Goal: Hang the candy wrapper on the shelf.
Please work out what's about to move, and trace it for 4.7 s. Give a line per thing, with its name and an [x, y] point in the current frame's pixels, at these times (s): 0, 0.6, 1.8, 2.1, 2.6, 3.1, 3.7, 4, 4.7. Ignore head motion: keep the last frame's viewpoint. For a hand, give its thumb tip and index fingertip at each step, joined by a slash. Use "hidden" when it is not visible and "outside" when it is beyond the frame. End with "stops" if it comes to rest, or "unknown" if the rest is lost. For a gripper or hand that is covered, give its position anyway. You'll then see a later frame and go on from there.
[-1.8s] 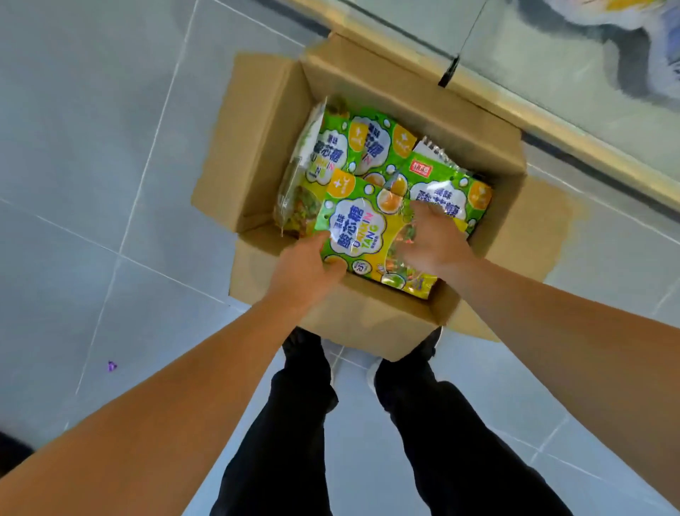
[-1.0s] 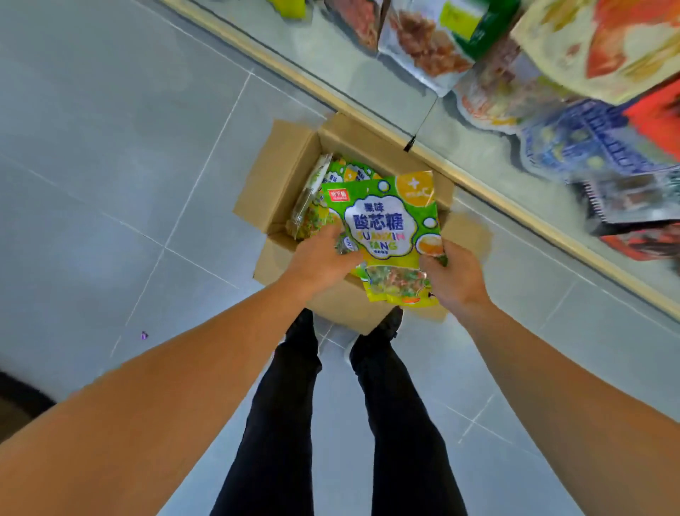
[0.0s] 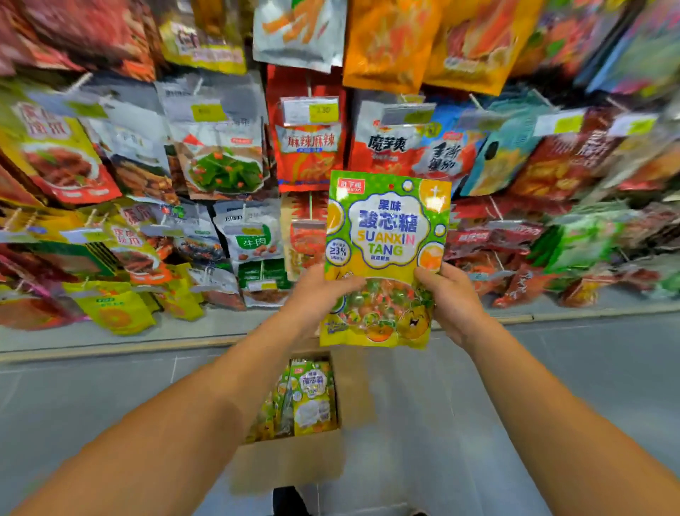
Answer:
green and yellow candy bag: [385, 259] [634, 158] outside outside outside outside outside outside outside
left hand: [365, 281]/[366, 270] [637, 176]/[604, 176] outside outside outside outside outside outside outside
right hand: [410, 274]/[403, 278] outside outside outside outside outside outside outside outside

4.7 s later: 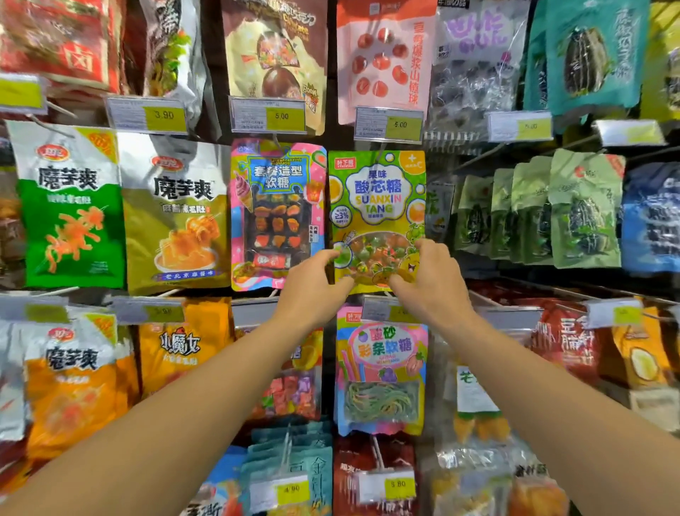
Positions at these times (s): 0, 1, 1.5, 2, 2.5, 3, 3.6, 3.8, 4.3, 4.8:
left hand: [351, 275]/[338, 250] outside unknown
right hand: [391, 277]/[414, 249] outside unknown

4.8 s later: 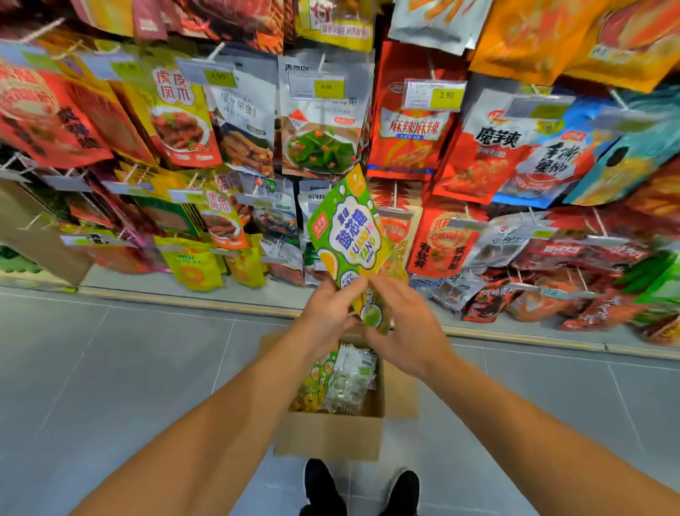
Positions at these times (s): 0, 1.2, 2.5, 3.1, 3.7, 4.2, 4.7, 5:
green and yellow candy bag: [356, 245] outside outside outside outside outside outside outside
left hand: [365, 278]/[368, 269] outside outside outside unknown
right hand: [361, 323]/[366, 282] outside unknown

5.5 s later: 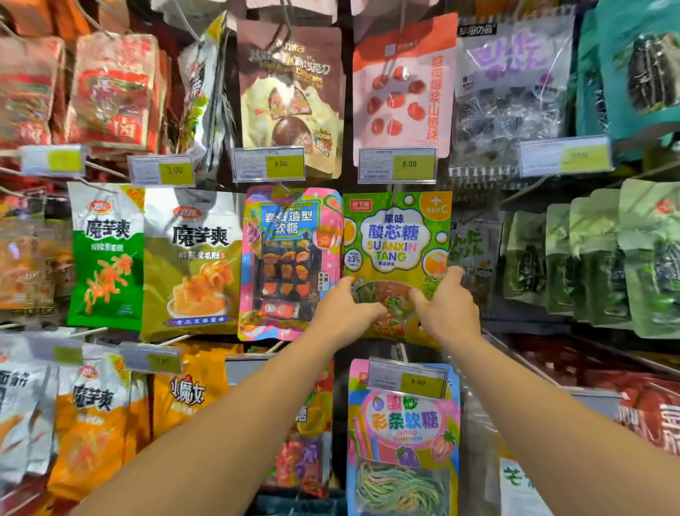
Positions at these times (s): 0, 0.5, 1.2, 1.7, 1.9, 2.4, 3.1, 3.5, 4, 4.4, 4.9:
green and yellow candy bag: [395, 266] [351, 265] [274, 321] stops
left hand: [386, 306]/[361, 276] [343, 324]/[333, 288] outside unknown
right hand: [411, 290]/[445, 282] [382, 322]/[415, 298] outside unknown

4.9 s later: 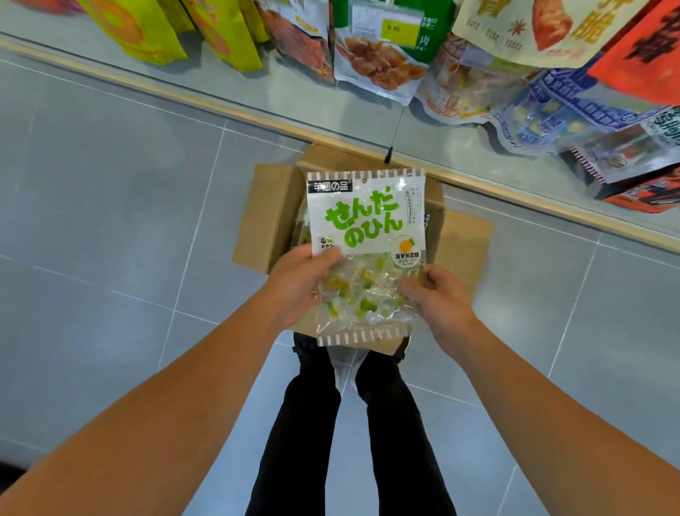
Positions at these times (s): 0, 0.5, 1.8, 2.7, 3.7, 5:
green and yellow candy bag: [321, 228] [322, 228] [373, 219] [496, 235] hidden hidden
white and clear candy bag with green lettering: [367, 255] [392, 248] [412, 227] hidden hidden hidden
left hand: [341, 253]/[346, 251] [318, 255]/[311, 246] [367, 304]/[382, 258] [399, 297]/[403, 226] unknown
right hand: [395, 283]/[398, 274] [399, 260]/[411, 261] [376, 224]/[371, 223] unknown

